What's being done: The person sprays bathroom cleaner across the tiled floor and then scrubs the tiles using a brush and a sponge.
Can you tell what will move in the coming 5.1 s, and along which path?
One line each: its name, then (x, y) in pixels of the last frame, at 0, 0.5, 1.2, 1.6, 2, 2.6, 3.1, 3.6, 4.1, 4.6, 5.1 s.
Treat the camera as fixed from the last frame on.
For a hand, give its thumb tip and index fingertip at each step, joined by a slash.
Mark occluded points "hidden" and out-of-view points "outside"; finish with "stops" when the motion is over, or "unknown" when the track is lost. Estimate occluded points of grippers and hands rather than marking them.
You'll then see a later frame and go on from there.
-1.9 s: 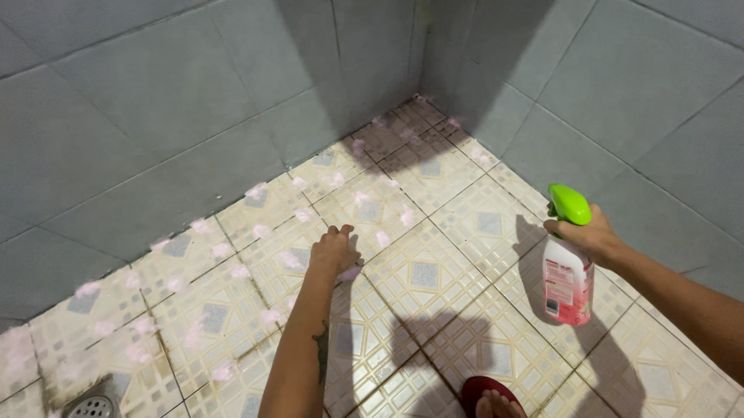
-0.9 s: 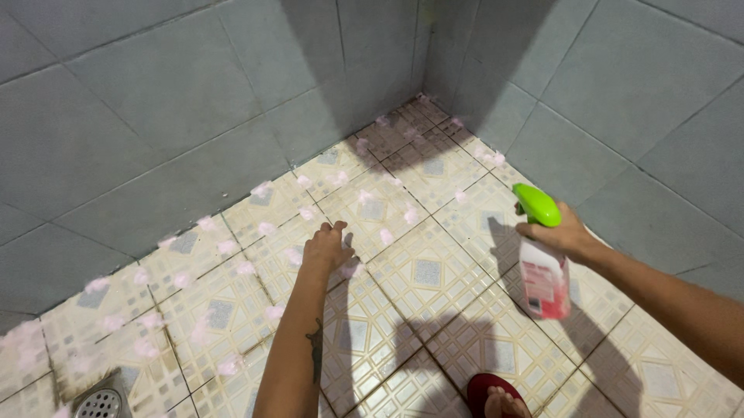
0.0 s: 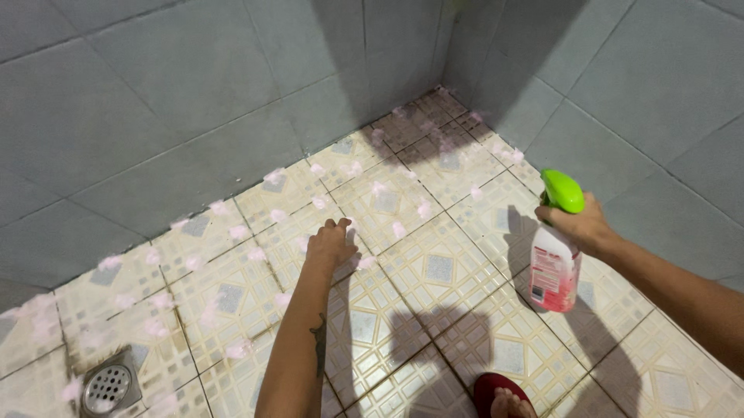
spray bottle with green trigger: (556, 248) (487, 277) (343, 339) (362, 362) (331, 405) (327, 405) (438, 348) (505, 341) (541, 343) (563, 351) (550, 349)
left hand: (353, 251)/(347, 222) (330, 257)/(320, 228) (219, 343)/(197, 321) (190, 393)/(164, 372) outside/(93, 407) outside outside (251, 348)/(229, 322) (395, 316)/(394, 281) (392, 309)/(386, 274) (396, 297)/(395, 263)
right hand: (540, 216)/(547, 209) (457, 254)/(451, 239) (316, 342)/(282, 324) (329, 379)/(295, 374) outside outside/(254, 417) (406, 348)/(381, 343) (470, 330)/(446, 309) (502, 323)/(495, 305) (526, 326)/(517, 310) (516, 321)/(510, 304)

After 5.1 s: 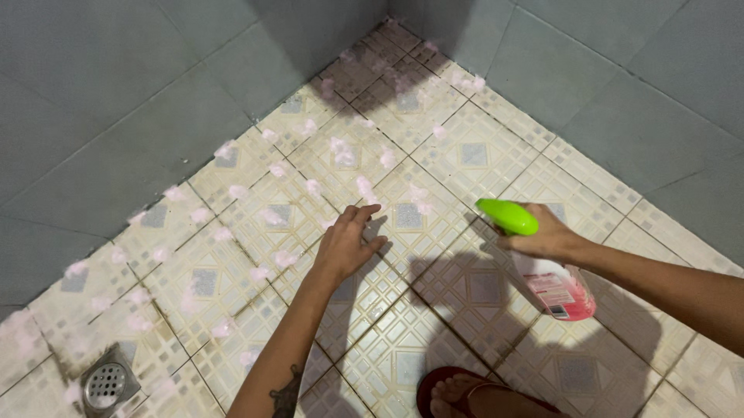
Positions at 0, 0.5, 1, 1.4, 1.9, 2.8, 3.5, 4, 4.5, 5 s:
spray bottle with green trigger: (538, 265) (563, 235) (593, 209) (618, 233) (581, 220) (556, 287) (507, 312) (462, 311) (380, 364) (283, 417)
left hand: (384, 242)/(377, 209) (381, 241)/(374, 208) (377, 247)/(369, 215) (379, 249)/(370, 217) (369, 256)/(361, 225) (367, 260)/(356, 229) (335, 273)/(322, 243) (255, 345)/(242, 315) outside outside
right hand: (504, 245)/(496, 230) (535, 202)/(536, 192) (583, 174)/(588, 170) (598, 197)/(603, 190) (565, 190)/(566, 181) (521, 273)/(506, 257) (469, 309)/(459, 291) (429, 312)/(403, 286) (347, 376)/(319, 350) outside

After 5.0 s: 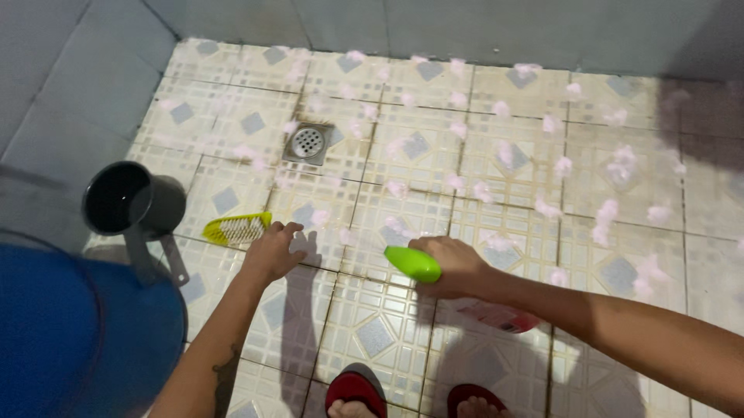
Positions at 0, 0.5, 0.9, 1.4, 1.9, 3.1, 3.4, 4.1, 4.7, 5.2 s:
spray bottle with green trigger: (471, 302) (400, 288) (512, 286) outside outside hidden hidden hidden hidden hidden
yellow-green scrub brush: (237, 228) (237, 228) (237, 228) (237, 228) (237, 228) (237, 228) (237, 228) (230, 154) (288, 138) (221, 120)
black plastic water dipper: (120, 202) (120, 202) (120, 202) (120, 202) (120, 202) (120, 202) (120, 202) (143, 192) (146, 182) (116, 201)
left hand: (301, 256)/(297, 228) (252, 266)/(243, 240) (280, 264)/(269, 236) (429, 201)/(429, 171) outside (219, 178)/(176, 159) (192, 218)/(139, 220) (203, 227)/(174, 241) (181, 168)/(188, 170) (157, 213)/(165, 224)
right hand: (425, 286)/(418, 267) (373, 287)/(364, 271) (503, 287)/(494, 236) (717, 389)/outside outside (297, 166)/(287, 148) (257, 213)/(259, 186) (244, 177)/(255, 151) (291, 147)/(308, 124) (236, 140)/(240, 114)

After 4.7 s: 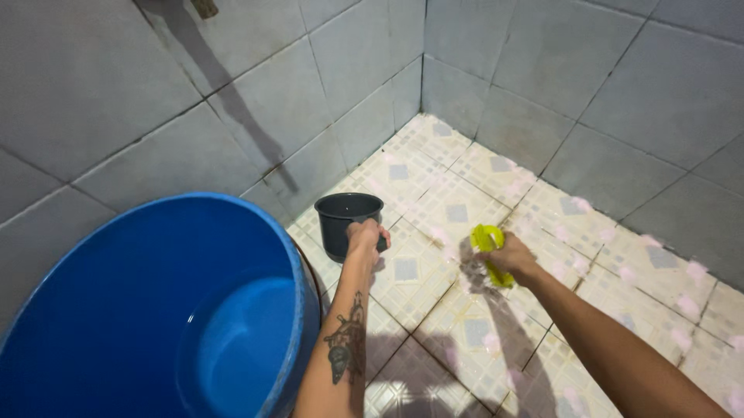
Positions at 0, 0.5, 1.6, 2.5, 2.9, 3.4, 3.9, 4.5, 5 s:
yellow-green scrub brush: (492, 252) (434, 203) (408, 133) (352, 155) (359, 150) (384, 136) (414, 135) (423, 118) (399, 115)
black plastic water dipper: (348, 224) (324, 237) (303, 237) stops
left hand: (374, 224)/(380, 228) (347, 258)/(344, 269) (365, 232)/(342, 214) (393, 227)/(383, 221) (393, 227)/(382, 223) (393, 238)/(376, 213) (390, 240)/(378, 215) (388, 231)/(376, 214) (399, 201)/(386, 186)
right hand: (480, 255)/(500, 239) (428, 221)/(439, 198) (402, 149)/(417, 138) (366, 170)/(353, 157) (366, 165)/(354, 155) (385, 151)/(385, 136) (408, 153)/(420, 139) (418, 135)/(433, 122) (398, 129)/(410, 119)

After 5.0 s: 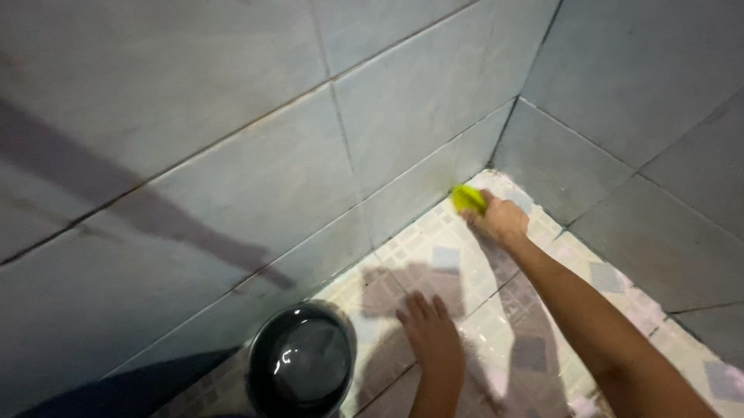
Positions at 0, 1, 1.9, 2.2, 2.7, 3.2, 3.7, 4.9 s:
yellow-green scrub brush: (470, 201) (505, 191) (528, 211) (542, 224) (530, 257) (556, 255) (482, 225) (481, 229)
left hand: (449, 329)/(432, 296) (453, 347)/(436, 306) (456, 351)/(438, 307) (446, 344)/(436, 304) (446, 344)/(435, 300) (452, 350)/(438, 301) (445, 339)/(435, 295) (446, 308)/(443, 272)
right hand: (462, 211)/(481, 194) (491, 201)/(519, 184) (519, 224)/(544, 200) (529, 235)/(558, 215) (520, 272)/(542, 254) (542, 266)/(575, 243) (471, 240)/(489, 217) (473, 248)/(490, 219)

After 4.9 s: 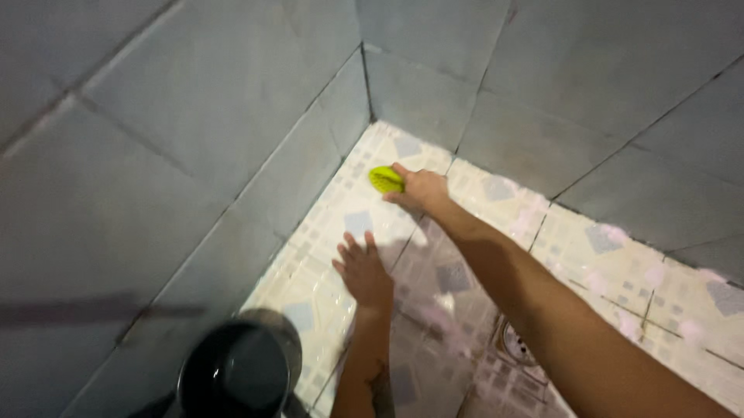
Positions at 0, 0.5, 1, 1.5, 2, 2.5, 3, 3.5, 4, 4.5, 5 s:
yellow-green scrub brush: (388, 181) (426, 209) (447, 185) (389, 135) (392, 133) (389, 137) (431, 156) (443, 207) (372, 168) (383, 181) (395, 165)
left hand: (378, 265)/(365, 233) (394, 279)/(370, 236) (383, 272)/(367, 236) (391, 281)/(371, 235) (397, 282)/(370, 235) (396, 282)/(368, 235) (398, 282)/(370, 237) (398, 283)/(368, 243) (391, 295)/(368, 259) (403, 327)/(357, 296) (406, 330)/(362, 299)
right hand: (386, 202)/(394, 168) (420, 228)/(433, 193) (445, 204)/(458, 175) (380, 148)/(397, 127) (380, 148)/(400, 124) (382, 152)/(398, 128) (424, 171)/(438, 146) (434, 224)/(447, 195) (364, 184)/(381, 160) (373, 195)/(390, 174) (386, 181)/(406, 161)

